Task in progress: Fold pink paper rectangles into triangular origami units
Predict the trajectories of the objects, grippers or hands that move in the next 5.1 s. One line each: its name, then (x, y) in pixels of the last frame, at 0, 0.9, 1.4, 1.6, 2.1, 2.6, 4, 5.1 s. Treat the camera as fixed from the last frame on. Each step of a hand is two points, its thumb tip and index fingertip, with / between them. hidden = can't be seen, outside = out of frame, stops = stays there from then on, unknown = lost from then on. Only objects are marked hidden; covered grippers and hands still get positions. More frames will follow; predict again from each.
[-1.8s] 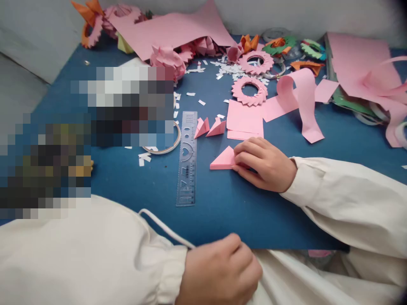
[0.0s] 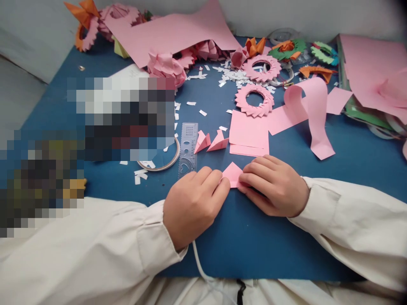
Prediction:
left hand: (224, 187)/(221, 188) (226, 196)/(218, 206) (229, 192)/(229, 192) (232, 202)/(230, 200) (234, 204)/(231, 196) (235, 206)/(233, 194) (111, 134)/(112, 122) (94, 152)/(105, 136)
right hand: (242, 188)/(241, 184) (243, 192)/(240, 187) (244, 181)/(245, 182) (242, 178)/(243, 178) (245, 202)/(237, 195) (240, 208)/(240, 192) (242, 206)/(249, 196) (243, 202)/(248, 196)

